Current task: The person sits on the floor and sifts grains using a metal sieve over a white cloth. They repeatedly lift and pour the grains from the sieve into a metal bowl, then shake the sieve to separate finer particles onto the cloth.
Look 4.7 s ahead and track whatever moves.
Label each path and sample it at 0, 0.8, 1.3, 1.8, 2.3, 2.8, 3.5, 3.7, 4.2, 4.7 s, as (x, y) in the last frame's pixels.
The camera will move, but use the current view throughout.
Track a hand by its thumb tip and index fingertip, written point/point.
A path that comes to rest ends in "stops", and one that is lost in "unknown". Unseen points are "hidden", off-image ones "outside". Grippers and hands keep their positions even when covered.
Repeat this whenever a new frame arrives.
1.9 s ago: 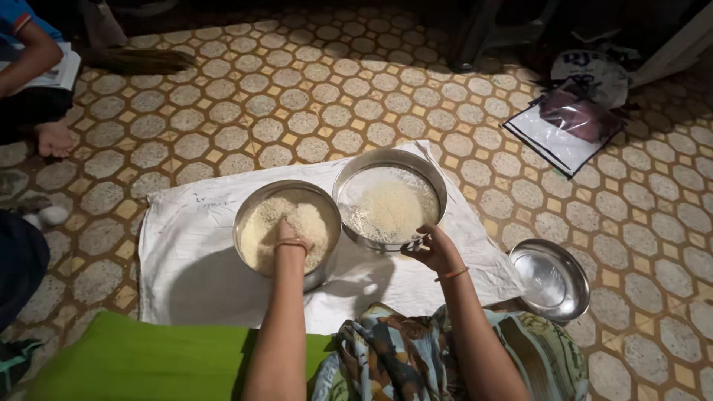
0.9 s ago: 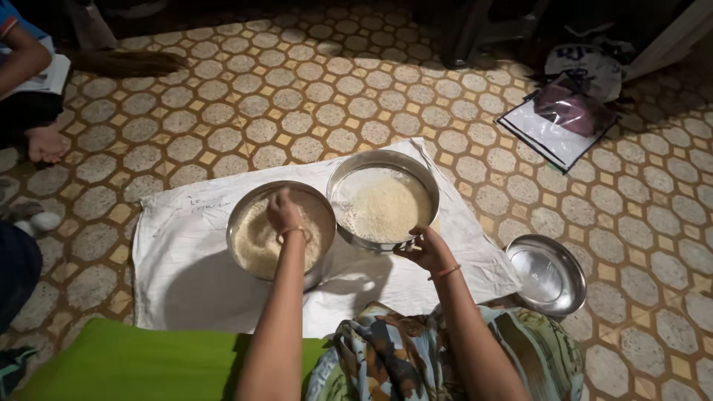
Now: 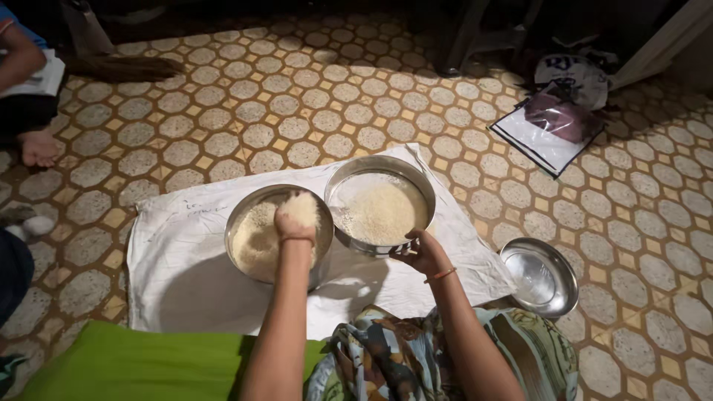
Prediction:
round metal sieve: (380, 204) (381, 202) (381, 203) (382, 204) (386, 170) (312, 211) (274, 210) (315, 218) (323, 225) (303, 222)
left hand: (285, 195)/(296, 183) (301, 204)/(318, 207) (286, 202)/(299, 196) (354, 161)/(357, 163) (254, 175)/(252, 179) (257, 203)/(264, 200) (206, 185)/(218, 190) (261, 218)/(265, 205) (265, 205)/(268, 202) (247, 209)/(239, 196)
right hand: (410, 235)/(411, 236) (409, 234)/(409, 238) (409, 233)/(408, 236) (409, 234)/(406, 235) (422, 213)/(423, 211) (386, 217)/(372, 221) (365, 220)/(341, 222) (398, 199)/(373, 215) (401, 205)/(372, 218) (377, 220)/(361, 210)

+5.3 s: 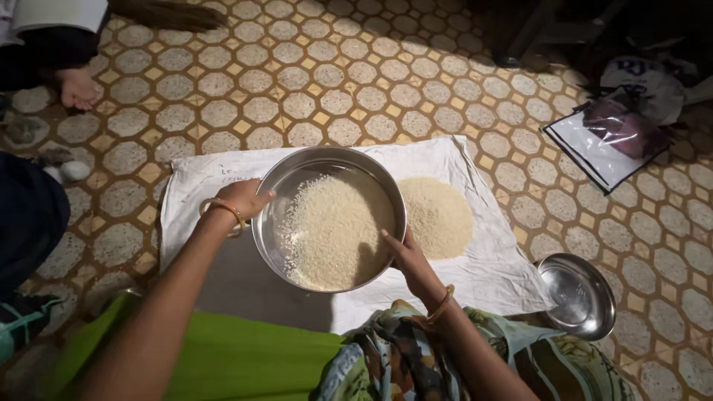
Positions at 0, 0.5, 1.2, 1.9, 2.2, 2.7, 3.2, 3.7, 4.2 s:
left hand: (276, 195)/(264, 189) (346, 245)/(354, 244) (314, 193)/(312, 183) (292, 209)/(268, 217) (318, 245)/(302, 249) (321, 232)/(320, 218) (322, 227)/(326, 226) (326, 212)/(326, 177) (330, 243)/(333, 246)
right hand: (384, 234)/(387, 222) (393, 200)/(384, 196) (381, 232)/(385, 200) (399, 216)/(397, 188) stops

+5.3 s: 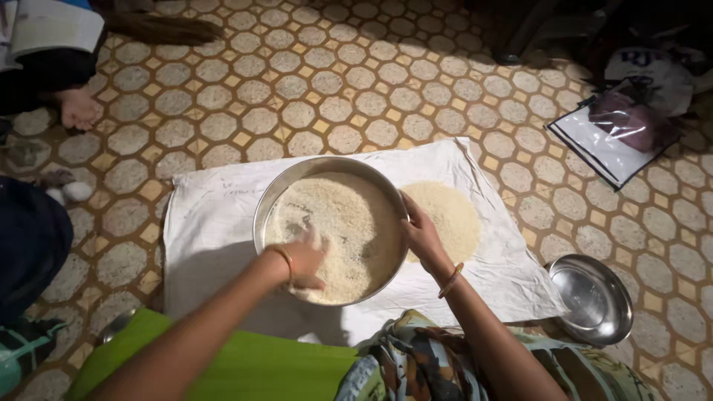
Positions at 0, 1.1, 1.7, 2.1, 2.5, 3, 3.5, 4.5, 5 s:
left hand: (329, 269)/(317, 258) (333, 234)/(342, 230) (347, 238)/(344, 208) (313, 248)/(320, 237) (319, 206)/(328, 198) (337, 237)/(351, 218) (356, 273)/(365, 274) (374, 225)/(372, 204) (332, 243)/(342, 241)
right hand: (401, 223)/(397, 191) (396, 221)/(392, 187) (397, 220)/(395, 190) (398, 222)/(394, 191) (398, 221)/(394, 190) (398, 220)/(394, 189) (396, 220)/(393, 190) (391, 210)/(392, 190) (391, 210)/(394, 189)

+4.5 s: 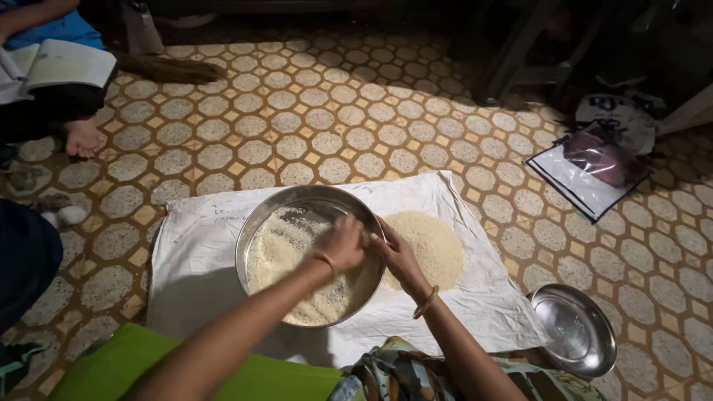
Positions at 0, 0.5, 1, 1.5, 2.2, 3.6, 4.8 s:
left hand: (356, 251)/(355, 232) (315, 269)/(325, 267) (321, 241)/(328, 237) (315, 227)/(318, 219) (298, 269)/(306, 271) (318, 245)/(331, 221) (346, 293)/(353, 278)

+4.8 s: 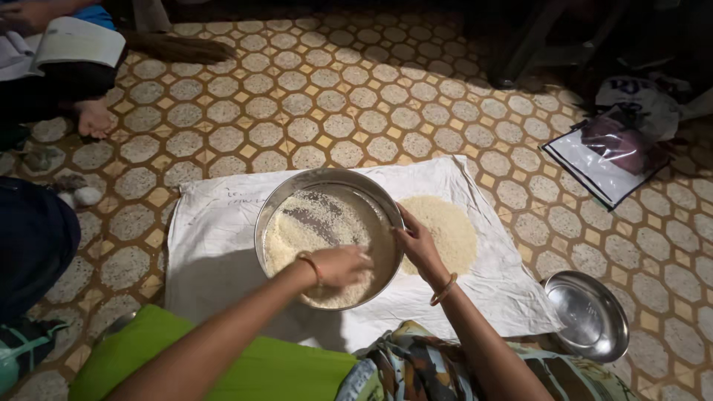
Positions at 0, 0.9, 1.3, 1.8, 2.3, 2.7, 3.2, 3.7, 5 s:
left hand: (363, 277)/(369, 263) (319, 228)/(313, 228) (282, 194)/(256, 175) (274, 201)/(270, 207) (277, 203)/(285, 214) (277, 206)/(280, 213) (291, 186)/(286, 188) (327, 217)/(327, 220) (320, 216)/(322, 215)
right hand: (393, 231)/(396, 204) (394, 225)/(395, 207) (427, 225)/(397, 232) (391, 304)/(395, 293) (358, 337)/(377, 327) (405, 245)/(400, 250) (402, 221)/(397, 215) (397, 217)/(393, 199) (398, 219)/(396, 202)

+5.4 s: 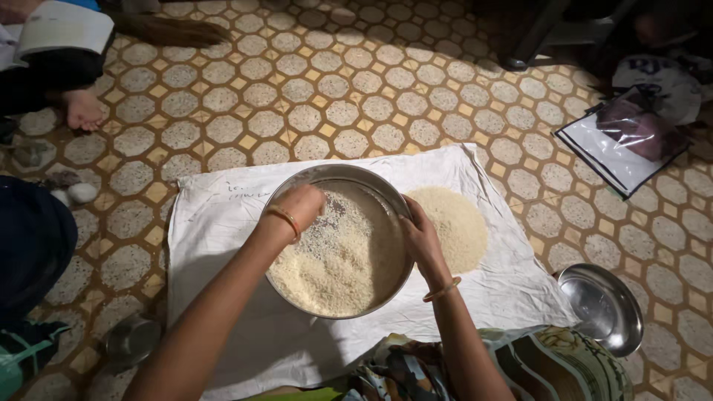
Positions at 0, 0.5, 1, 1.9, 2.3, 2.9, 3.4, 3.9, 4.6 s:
left hand: (311, 211)/(309, 217) (312, 217)/(306, 221) (309, 218)/(305, 219) (308, 205)/(310, 204) (281, 140)/(279, 142) (355, 248)/(371, 244) (314, 196)/(322, 188) (379, 259)/(391, 246) (378, 285)/(387, 290)

